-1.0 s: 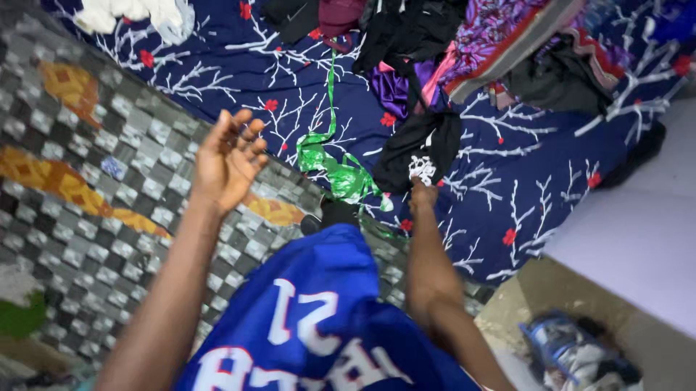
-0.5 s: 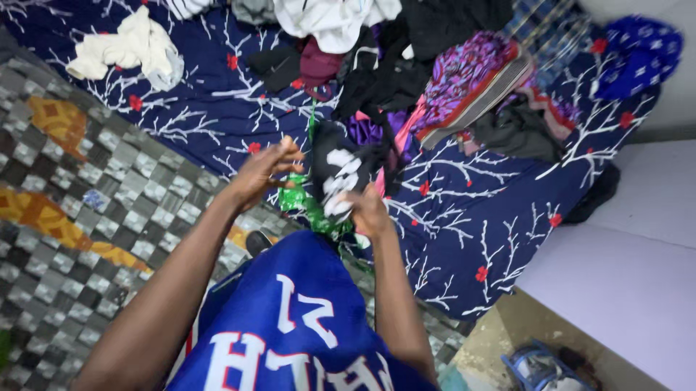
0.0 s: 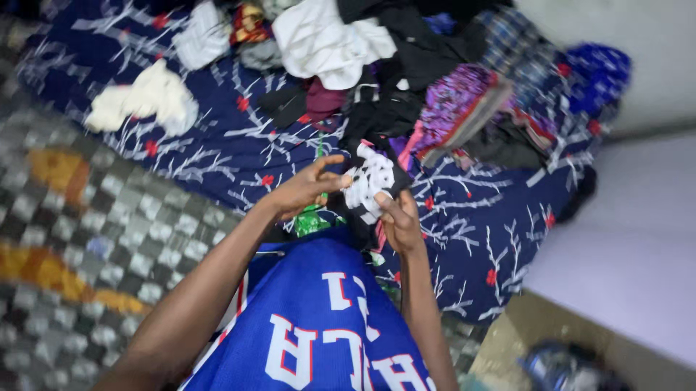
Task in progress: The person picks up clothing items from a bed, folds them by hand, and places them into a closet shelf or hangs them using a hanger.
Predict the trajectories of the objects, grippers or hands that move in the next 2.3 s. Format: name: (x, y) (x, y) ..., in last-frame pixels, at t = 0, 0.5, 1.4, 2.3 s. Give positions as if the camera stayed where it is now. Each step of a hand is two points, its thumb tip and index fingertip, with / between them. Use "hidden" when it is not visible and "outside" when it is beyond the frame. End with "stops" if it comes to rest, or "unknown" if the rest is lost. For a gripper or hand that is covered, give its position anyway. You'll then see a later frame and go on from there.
black garment with white print: (368, 182) (300, 171) (271, 163) (255, 193)
left hand: (345, 181)/(344, 160) (291, 125)/(309, 106) (281, 167)/(293, 149) (179, 149)/(170, 141)
right hand: (378, 196)/(377, 178) (342, 219)/(347, 191) (315, 188)/(346, 160) (342, 179)/(344, 162)

